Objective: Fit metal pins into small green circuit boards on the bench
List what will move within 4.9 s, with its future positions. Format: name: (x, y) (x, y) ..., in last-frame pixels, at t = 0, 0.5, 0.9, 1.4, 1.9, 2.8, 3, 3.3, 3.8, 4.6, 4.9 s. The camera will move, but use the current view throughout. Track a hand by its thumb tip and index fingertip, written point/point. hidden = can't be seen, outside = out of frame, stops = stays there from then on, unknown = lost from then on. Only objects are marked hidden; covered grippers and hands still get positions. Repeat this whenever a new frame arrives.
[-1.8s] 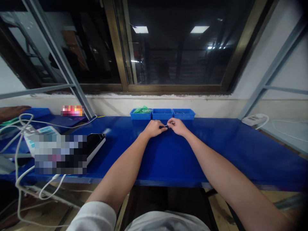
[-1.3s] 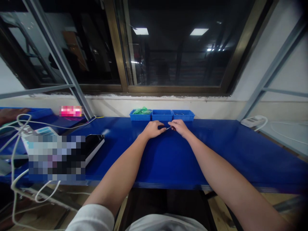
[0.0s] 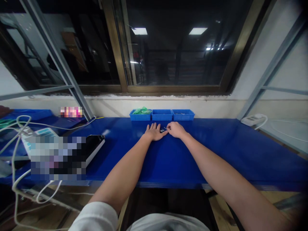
small metal pin: (166, 130) (166, 128) (167, 125) (165, 114) hidden hidden hidden hidden hidden hidden hidden
small metal pin: hidden hidden hidden hidden (164, 131) (165, 128) (165, 127) (168, 130) (177, 115) hidden hidden
left hand: (167, 131)/(160, 125) (164, 126)/(165, 126) (165, 124)/(165, 126) (156, 117)/(157, 118) (161, 132)/(159, 126) (163, 128)/(164, 128) (162, 127)/(163, 127) (161, 127)/(163, 126) (158, 128)/(160, 125) (157, 129)/(160, 128) (163, 128)/(163, 129)
right hand: (168, 129)/(167, 130) (168, 127)/(167, 128) (168, 122)/(168, 124) (170, 116)/(168, 115) (165, 131)/(167, 131) (166, 128)/(166, 129) (166, 127)/(166, 127) (169, 123)/(170, 129) (176, 121)/(178, 115) (166, 131)/(166, 133) (166, 127)/(165, 128)

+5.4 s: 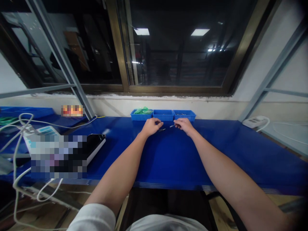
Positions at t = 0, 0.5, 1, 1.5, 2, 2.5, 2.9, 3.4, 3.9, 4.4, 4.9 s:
small metal pin: hidden hidden hidden (163, 129) (165, 127) (171, 127) hidden hidden hidden hidden hidden
small metal pin: hidden hidden hidden hidden hidden hidden hidden (162, 130) (164, 130) (166, 127) (168, 126)
left hand: (163, 123)/(162, 124) (154, 128)/(157, 126) (157, 130)/(158, 130) (161, 126)/(163, 127) (163, 125)/(165, 126) (163, 121)/(160, 124) (155, 124)/(158, 123) (155, 129)/(156, 129) (159, 130)/(164, 128) (165, 129)/(166, 129) (168, 127)/(167, 129)
right hand: (174, 121)/(175, 124) (177, 124)/(176, 121) (171, 128)/(169, 126) (166, 128)/(164, 129) (166, 126)/(167, 128) (173, 118)/(173, 126) (188, 111)/(182, 113) (166, 130)/(164, 126) (165, 130)/(165, 130) (167, 127)/(166, 128) (168, 123)/(169, 126)

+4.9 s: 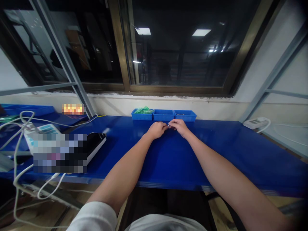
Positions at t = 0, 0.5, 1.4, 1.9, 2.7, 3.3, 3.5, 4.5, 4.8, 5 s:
small metal pin: (168, 126) (177, 119) hidden hidden hidden hidden hidden hidden hidden hidden
left hand: (169, 127)/(167, 129) (161, 123)/(159, 119) (166, 130)/(166, 130) (165, 131)/(164, 130) (166, 128)/(168, 126) (165, 129)/(167, 124) (165, 129)/(166, 124) (166, 130)/(165, 127) (164, 129)/(160, 126) (163, 128)/(154, 123)
right hand: (169, 123)/(169, 125) (178, 115)/(178, 118) (169, 128)/(167, 126) (168, 131)/(166, 131) (168, 129)/(167, 130) (168, 127)/(167, 128) (168, 126)/(166, 127) (170, 111)/(173, 104) (177, 121)/(176, 121) (186, 124)/(190, 120)

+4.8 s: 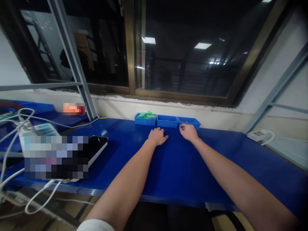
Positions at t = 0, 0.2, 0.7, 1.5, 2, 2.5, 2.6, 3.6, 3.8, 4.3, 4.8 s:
blue plastic bin: (145, 121) (145, 121) (145, 121) (145, 121) (144, 122) (164, 132) (167, 134) (174, 129) stops
bunch of green packets: (147, 116) (147, 116) (147, 116) (147, 116) (147, 118) (164, 129) (165, 129) (178, 129) (177, 132) (179, 150) (179, 150)
left hand: (169, 136)/(163, 132) (167, 134)/(158, 129) (167, 135)/(158, 129) (164, 133)/(156, 120) (154, 126)/(151, 124) (184, 142)/(183, 138) (184, 137)/(182, 133) (168, 134)/(162, 130) (163, 137)/(162, 131) (155, 138)/(161, 134) (161, 123)/(160, 130)
right hand: (181, 128)/(180, 128) (191, 132)/(195, 128) (189, 135)/(196, 132) (180, 136)/(183, 133) (179, 137)/(182, 133) (182, 129)/(180, 131) (182, 130)/(181, 131) (184, 132)/(186, 124) (183, 135)/(187, 127) (188, 145)/(184, 128) (186, 132)/(187, 131)

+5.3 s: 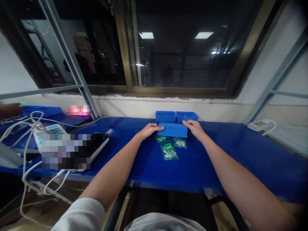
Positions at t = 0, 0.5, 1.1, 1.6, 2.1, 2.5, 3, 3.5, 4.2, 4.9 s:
blue plastic bin: (172, 130) (173, 129) (172, 121) (172, 119) (141, 116) (137, 118) (142, 115) stops
blue plastic bin: (166, 116) (166, 116) (166, 116) (166, 116) (166, 116) (166, 116) (166, 116) (166, 116) (170, 114) (176, 117)
bunch of green packets: (170, 145) (170, 145) (170, 145) (170, 145) (170, 145) (170, 145) (170, 145) (170, 145) (170, 145) (164, 135)
left hand: (164, 128)/(163, 130) (163, 133)/(157, 132) (161, 123)/(154, 125) (160, 120)/(158, 117) (133, 117)/(133, 119) (144, 119)/(139, 114) (151, 123)/(146, 115) (162, 118)/(156, 108) (163, 118)/(164, 114) (193, 163)/(195, 141)
right hand: (183, 122)/(185, 126) (178, 134)/(179, 118) (178, 129)/(182, 111) (185, 115)/(179, 117) (187, 114)/(181, 116) (179, 122)/(178, 119) (177, 125)/(177, 123) (175, 125)/(177, 123) (182, 117)/(182, 118) unknown

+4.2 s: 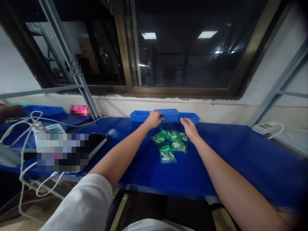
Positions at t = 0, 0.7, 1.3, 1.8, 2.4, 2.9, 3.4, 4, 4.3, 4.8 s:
blue plastic bin: (167, 116) (174, 118) (181, 120) (175, 121) (172, 122) (170, 120) (168, 119) (169, 117) (172, 112) (168, 117)
bunch of green packets: (170, 143) (162, 137) (169, 139) (166, 138) stops
heap of metal pins: hidden hidden (180, 124) (178, 132) (174, 137) (170, 138) stops
left hand: (162, 118)/(163, 115) (192, 167)/(195, 144) (183, 152)/(183, 136) (182, 147)/(183, 130) (180, 144)/(178, 130) (179, 143)/(177, 130) (179, 143)/(175, 130) (180, 139)/(173, 132) (171, 130)/(173, 120) (166, 125)/(163, 121)

